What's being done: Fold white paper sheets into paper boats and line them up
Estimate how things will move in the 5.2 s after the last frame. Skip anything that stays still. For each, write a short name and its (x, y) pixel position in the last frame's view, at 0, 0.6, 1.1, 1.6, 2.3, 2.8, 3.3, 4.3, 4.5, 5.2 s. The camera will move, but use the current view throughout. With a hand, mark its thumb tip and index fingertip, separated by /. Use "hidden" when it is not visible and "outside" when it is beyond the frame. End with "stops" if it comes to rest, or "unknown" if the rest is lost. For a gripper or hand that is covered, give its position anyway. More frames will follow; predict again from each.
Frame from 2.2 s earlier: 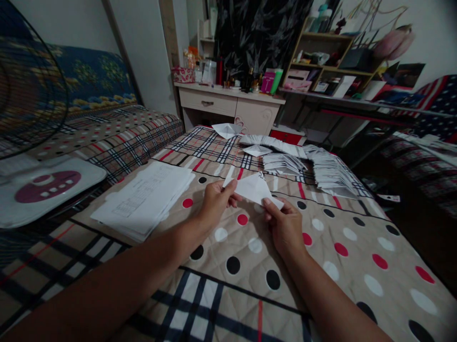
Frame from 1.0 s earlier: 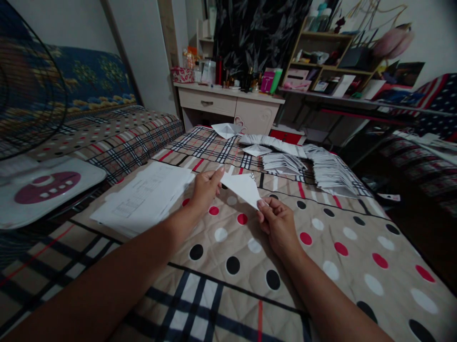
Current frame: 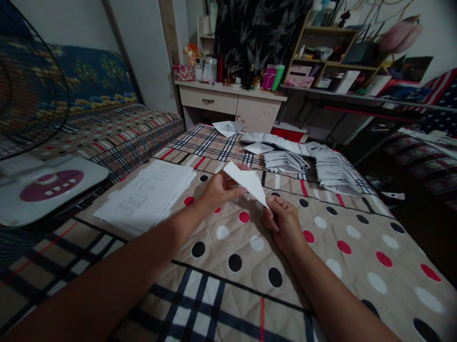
folded white paper sheet: (248, 181) (247, 183) (246, 183) (243, 185) (242, 200) (259, 207) (260, 205) (251, 199) (250, 200) (261, 204)
left hand: (248, 191)/(246, 169) (246, 193)/(245, 170) (245, 192)/(247, 169) (243, 190)/(245, 172) (244, 198)/(249, 195) (253, 205)/(265, 188) (241, 209)/(254, 211) (255, 199)/(253, 191) (256, 200)/(256, 193) (254, 207)/(258, 208)
right hand: (266, 197)/(268, 205) (266, 198)/(268, 206) (265, 197)/(265, 205) (258, 199)/(258, 210) (239, 214)/(249, 201) (266, 204)/(264, 200) (266, 204)/(265, 200) (258, 200)/(257, 210) (257, 201)/(255, 209) (263, 199)/(260, 191)

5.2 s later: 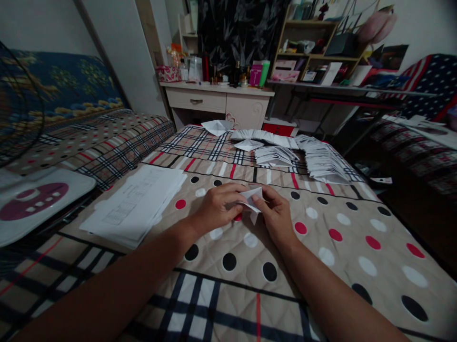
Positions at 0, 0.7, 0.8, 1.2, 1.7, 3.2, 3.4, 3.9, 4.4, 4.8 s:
folded white paper sheet: (251, 200) (240, 205) (239, 205) (237, 207) (240, 210) (240, 211) (241, 212) (239, 213) (244, 200) (243, 205)
left hand: (244, 204)/(248, 205) (245, 193)/(242, 192) (244, 192)/(243, 193) (241, 191)/(241, 196) (241, 191)/(242, 197) (241, 187)/(237, 203) (244, 193)/(240, 205) (240, 192)/(238, 201) (239, 186)/(240, 190) (239, 195)/(243, 189)
right hand: (253, 195)/(250, 188) (248, 199)/(246, 195) (248, 200)/(245, 196) (239, 206)/(240, 199) (249, 203)/(247, 194) (246, 199)/(247, 197) (246, 199)/(246, 198) (243, 199)/(247, 205) (262, 188)/(252, 190) (249, 199)/(247, 191)

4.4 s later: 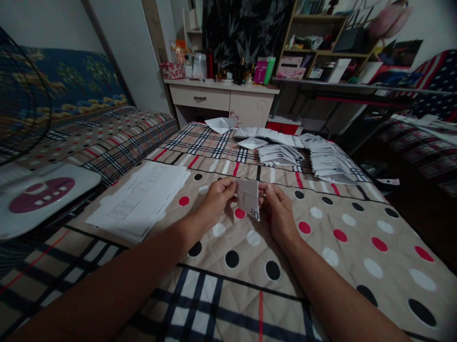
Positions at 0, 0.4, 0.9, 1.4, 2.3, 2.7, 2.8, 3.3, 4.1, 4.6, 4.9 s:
folded white paper sheet: (248, 198) (247, 203) (254, 196) (250, 198) (247, 204) (247, 207) (248, 208) (251, 209) (248, 198) (242, 210) (238, 210)
left hand: (243, 184)/(244, 188) (243, 193)/(247, 187) (255, 201)/(251, 183) (251, 204)/(249, 184) (245, 188)/(248, 188) (247, 190)/(251, 191) (249, 192)/(254, 193) (255, 200)/(253, 199) (251, 195)/(247, 192) (251, 192)/(247, 193) (246, 185)/(242, 192)
right hand: (267, 186)/(256, 188) (253, 197)/(251, 189) (262, 190)/(270, 188) (256, 192)/(262, 187) (252, 192)/(255, 201) (250, 194)/(257, 205) (252, 194)/(255, 204) (256, 190)/(258, 201) (251, 194)/(252, 190) (243, 202)/(244, 203) (242, 202)/(238, 202)

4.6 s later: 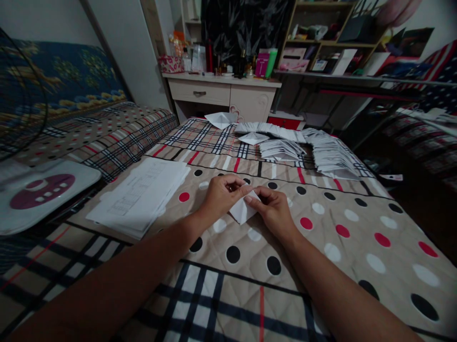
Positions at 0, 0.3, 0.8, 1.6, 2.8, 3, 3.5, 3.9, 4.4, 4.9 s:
folded white paper sheet: (243, 206) (239, 206) (246, 196) (246, 194) (244, 195) (244, 196) (244, 197) (243, 203) stops
left hand: (252, 187)/(248, 189) (247, 181)/(243, 188) (253, 194)/(247, 194) (239, 198)/(241, 185) (231, 193)/(239, 197) (230, 194)/(239, 198) (233, 195)/(239, 196) (236, 197)/(239, 197) (228, 198)/(237, 202) (229, 199)/(237, 204)
right hand: (244, 198)/(245, 198) (243, 197)/(239, 198) (252, 191)/(251, 194) (254, 195)/(257, 189) (260, 202)/(248, 201) (260, 206)/(247, 205) (256, 202)/(247, 199) (255, 202)/(246, 199) (256, 209)/(243, 209) (255, 211)/(242, 212)

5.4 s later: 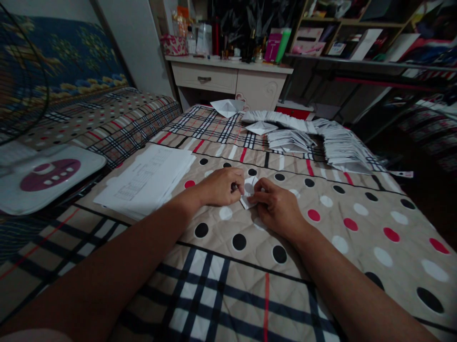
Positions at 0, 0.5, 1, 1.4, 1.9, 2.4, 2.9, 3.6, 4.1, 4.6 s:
folded white paper sheet: (248, 195) (250, 189) (253, 189) (256, 188) (251, 183) (244, 170) (256, 192) (257, 195) (249, 196) (248, 201)
left hand: (239, 192)/(242, 196) (246, 201)/(249, 173) (252, 197)/(243, 188) (248, 189)/(247, 187) (256, 189)/(249, 183) (246, 163)/(244, 172) (267, 188)/(276, 196) (255, 190)/(256, 182) (244, 193)/(245, 188) (239, 194)/(245, 199)
right hand: (262, 206)/(249, 204) (254, 198)/(258, 182) (252, 194)/(260, 197) (260, 192)/(263, 192) (258, 187)/(264, 188) (272, 174)/(265, 176) (264, 188)/(255, 169) (257, 190)/(259, 184) (257, 197)/(254, 191) (261, 200)/(252, 205)

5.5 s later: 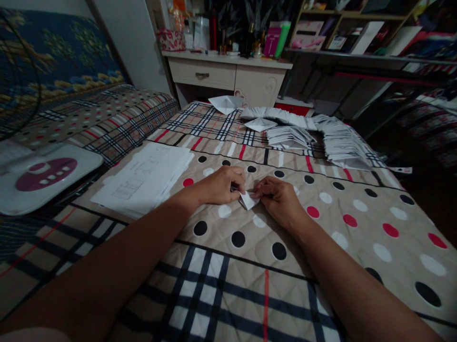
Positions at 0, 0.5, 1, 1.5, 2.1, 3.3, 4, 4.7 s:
folded white paper sheet: (248, 199) (249, 199) (249, 200) (248, 200) (248, 200) (248, 196) (254, 187) (248, 182)
left hand: (238, 192)/(244, 197) (238, 192)/(244, 197) (238, 192)/(244, 196) (239, 193)/(243, 197) (244, 201)/(246, 199) (247, 195)/(240, 188) (252, 184)/(243, 182) (261, 181)/(253, 176)
right hand: (263, 196)/(251, 199) (266, 197)/(250, 199) (264, 198)/(251, 199) (256, 197)/(255, 201) (254, 197)/(253, 200) (255, 196)/(257, 191) (264, 181)/(261, 189) (259, 179)/(255, 182)

